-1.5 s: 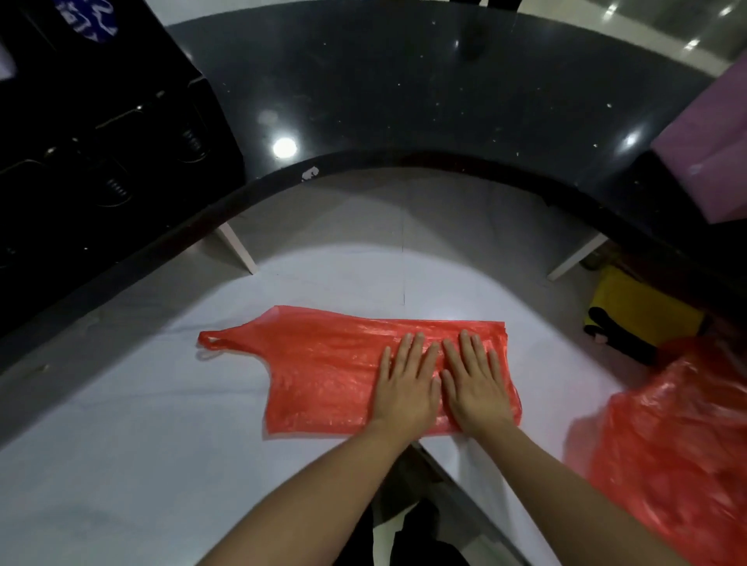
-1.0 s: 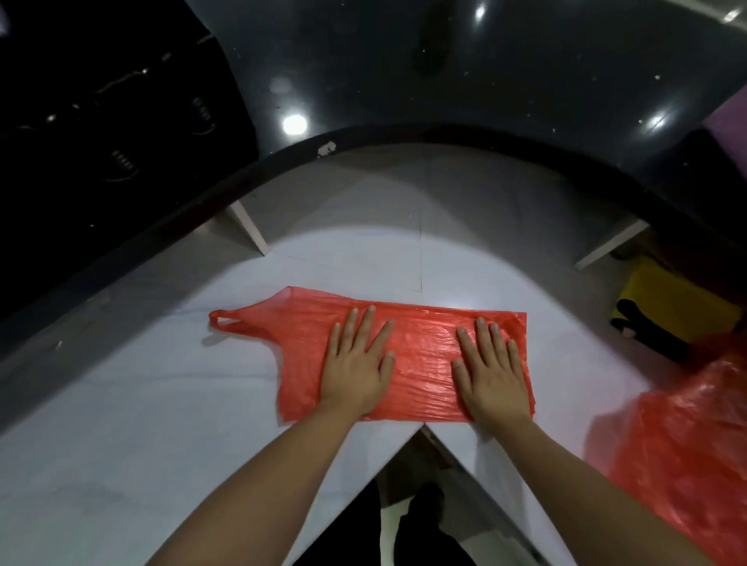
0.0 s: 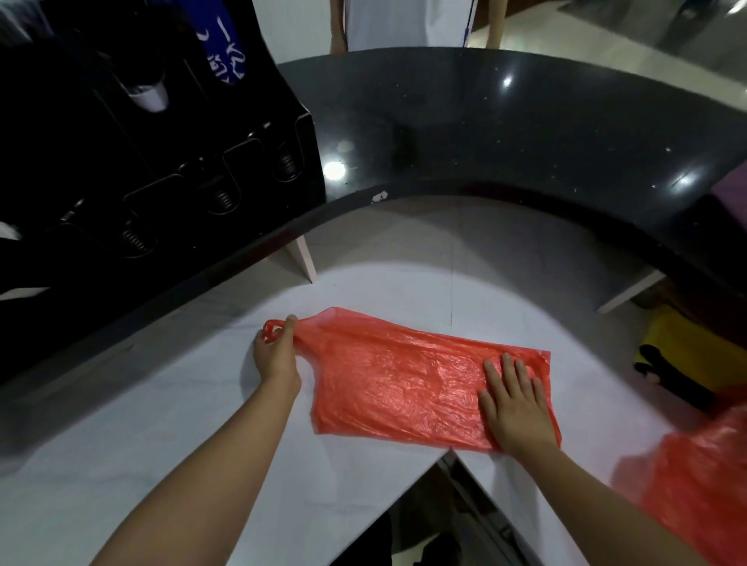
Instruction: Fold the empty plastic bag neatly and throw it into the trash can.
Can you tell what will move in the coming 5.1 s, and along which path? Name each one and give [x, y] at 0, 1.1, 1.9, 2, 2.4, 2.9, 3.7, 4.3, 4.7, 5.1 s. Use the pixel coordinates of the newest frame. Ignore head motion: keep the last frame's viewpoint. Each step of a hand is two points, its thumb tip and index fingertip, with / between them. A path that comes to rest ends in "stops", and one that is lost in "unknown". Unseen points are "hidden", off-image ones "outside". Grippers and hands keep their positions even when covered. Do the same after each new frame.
red plastic bag: [423, 383] [443, 388] [418, 377] [420, 376] [458, 381] [475, 376] [486, 379] stops
left hand: [295, 318]/[282, 324] [361, 342]/[360, 326] [338, 317]/[330, 321] [349, 305]/[342, 308] [441, 305]/[441, 285] [528, 397]/[529, 369] [495, 390]/[501, 369] [490, 391]/[497, 365] [483, 391]/[481, 356] [485, 389]/[483, 345]
right hand: [487, 389]/[494, 357] [378, 377]/[379, 345] [408, 369]/[424, 341] [411, 367]/[425, 339] [512, 397]/[508, 381] [567, 413]/[557, 396] [534, 407]/[533, 390] [508, 384]/[512, 358] [494, 389]/[509, 360] [494, 386]/[510, 355]

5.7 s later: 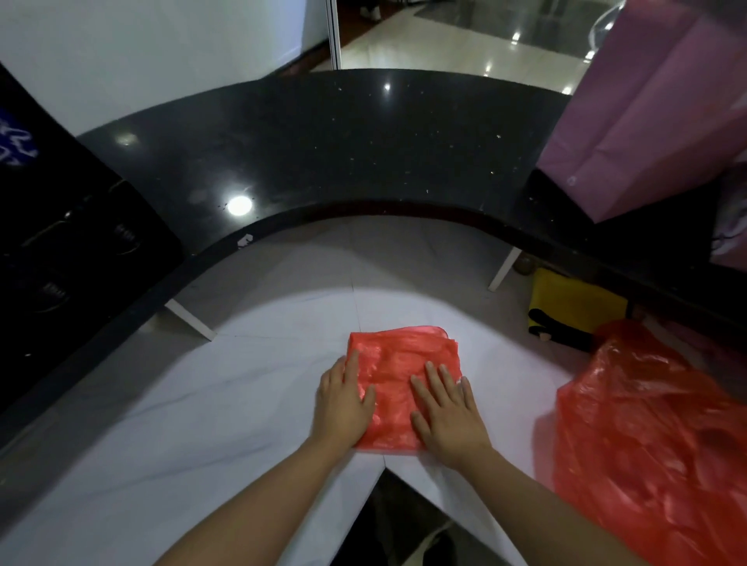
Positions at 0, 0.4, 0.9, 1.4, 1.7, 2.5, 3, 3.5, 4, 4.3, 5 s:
red plastic bag: [399, 385] [398, 387] [402, 391] [405, 372] [404, 357] [410, 357] [404, 359] stops
left hand: [371, 386]/[355, 348] [354, 392]/[362, 364] [353, 441]/[374, 408] [372, 401]/[380, 384] [368, 364]/[365, 367] [389, 363]/[385, 332] [385, 364]/[379, 334] [384, 362]/[376, 334] [400, 344]/[385, 317] [402, 347]/[389, 321] [388, 348]/[376, 322]
right hand: [415, 407]/[416, 372] [417, 411]/[417, 375] [427, 414]/[422, 379] [440, 392]/[434, 370] [423, 387]/[418, 353] [406, 384]/[401, 357] [396, 355]/[397, 331] [417, 352]/[423, 326] [419, 349]/[423, 325] [416, 333]/[425, 313] [422, 337]/[424, 317]

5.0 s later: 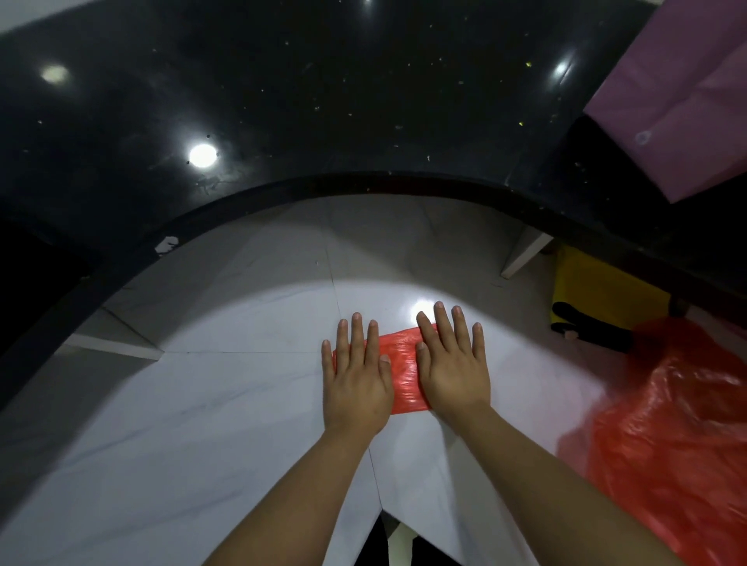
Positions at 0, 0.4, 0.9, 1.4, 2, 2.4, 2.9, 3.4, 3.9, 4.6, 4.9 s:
red plastic bag: [675, 443] [675, 443] [637, 461] [627, 450] [657, 514] [690, 554] [681, 520] [576, 456] [629, 507] [654, 565] outside
left hand: [382, 358]/[367, 324] [406, 337]/[400, 332] [639, 409]/[611, 433] [700, 462]/[698, 416] [666, 470]/[653, 469] [639, 482]/[633, 496] [663, 458]/[667, 482] outside/[489, 542] outside outside outside
right hand: [424, 343]/[426, 314] [473, 355]/[464, 338] outside outside outside outside outside outside outside outside outside

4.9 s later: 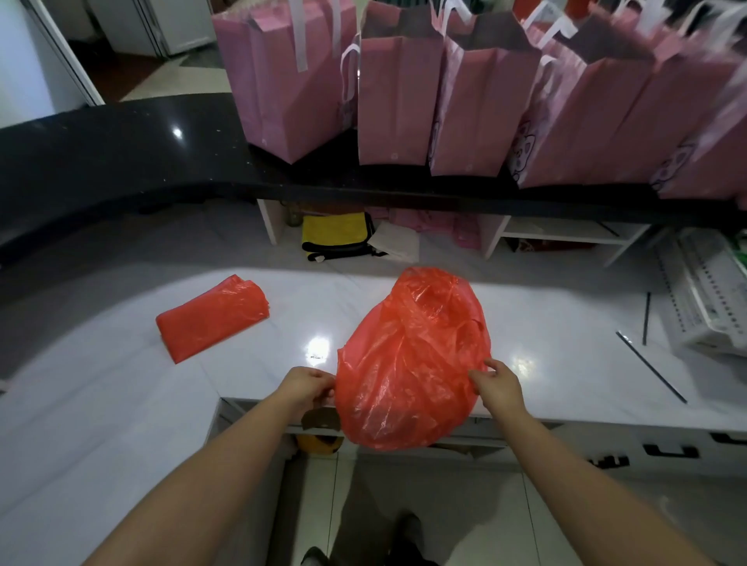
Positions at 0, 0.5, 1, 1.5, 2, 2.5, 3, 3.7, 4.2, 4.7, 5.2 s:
red plastic bag: [412, 359] [390, 371] [363, 369] [317, 340] [335, 285] [355, 351] [354, 359] [356, 357] [345, 349] [361, 348] [386, 350]
left hand: [334, 382]/[338, 388] [308, 401]/[310, 408] [274, 402]/[282, 407] [211, 358]/[214, 359] [189, 324]/[193, 323] [230, 409]/[226, 429] [260, 331]/[273, 331] [334, 288]/[333, 290] [267, 279]/[264, 283] [290, 248]/[292, 255] [373, 240]/[373, 243]
right hand: [470, 368]/[481, 359] [455, 338]/[458, 340] [415, 338]/[414, 331] [450, 311]/[443, 312] [509, 286]/[497, 287] [518, 376]/[513, 381] [453, 297]/[455, 300] [408, 260]/[416, 285] [459, 282]/[457, 298] [502, 262]/[499, 273] [380, 244]/[392, 236]

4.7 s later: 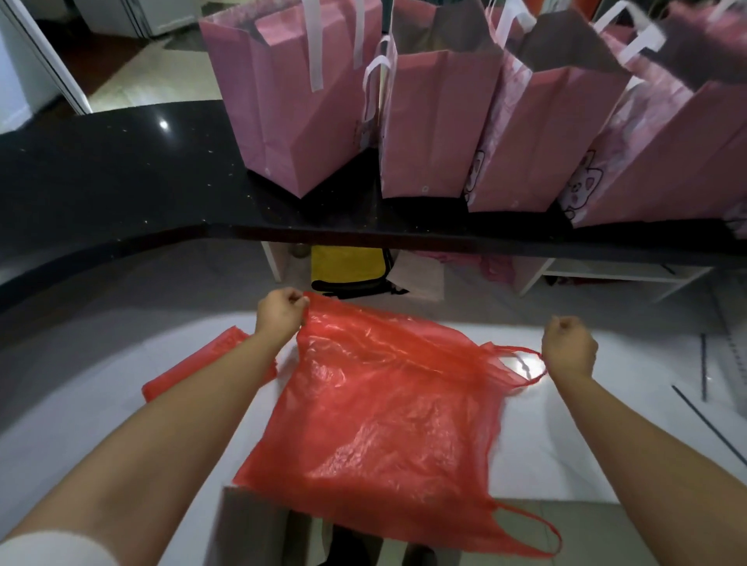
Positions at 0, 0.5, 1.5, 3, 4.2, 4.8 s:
red plastic bag: [391, 422] [422, 429] [455, 430] [410, 424] [412, 421] [420, 421]
left hand: [304, 300]/[307, 307] [403, 293]/[404, 296] [326, 396]/[327, 398] [369, 349]/[362, 324] [385, 395]/[372, 366] [367, 406]/[358, 375]
right hand: [559, 322]/[553, 332] [413, 300]/[425, 285] [482, 292]/[477, 294] [391, 351]/[392, 325] [404, 399]/[406, 369] [475, 405]/[475, 376]

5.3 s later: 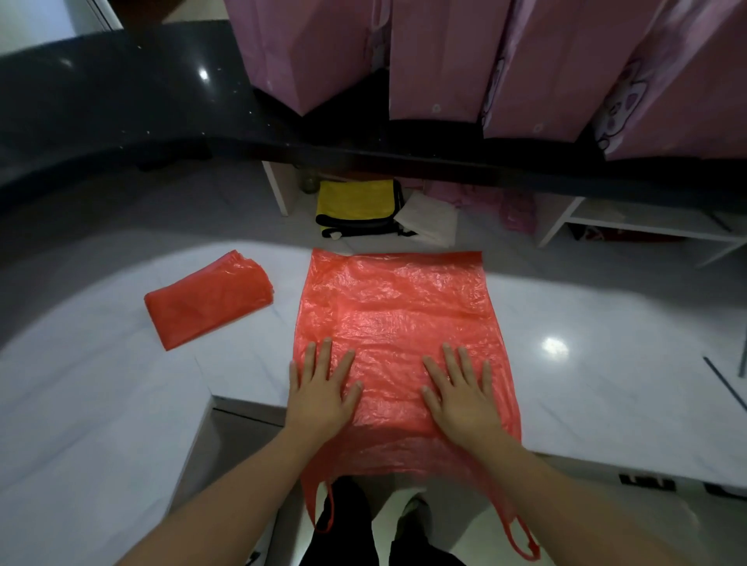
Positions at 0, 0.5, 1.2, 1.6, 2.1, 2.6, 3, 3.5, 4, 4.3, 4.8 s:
red plastic bag: [403, 362] [403, 335] [405, 346] [413, 352] [413, 352] [410, 337] [412, 356] [441, 381] [379, 377] [339, 392] [290, 405]
left hand: [359, 379]/[349, 345] [374, 345]/[367, 316] [339, 380]/[334, 347] [335, 357]/[340, 350] [321, 276]/[322, 282] [334, 247]/[322, 242] [329, 277]/[323, 272] [320, 305]/[316, 303] [243, 304]/[243, 316] [198, 311]/[205, 320] [197, 292]/[201, 291]
right hand: [424, 384]/[428, 351] [414, 348]/[419, 320] [482, 392]/[490, 358] [502, 358]/[492, 345] [487, 281]/[483, 290] [469, 256]/[477, 249] [469, 265]/[473, 267] [501, 276]/[498, 280] [454, 263]/[450, 273] [428, 265]/[433, 259] [323, 315]/[328, 310]

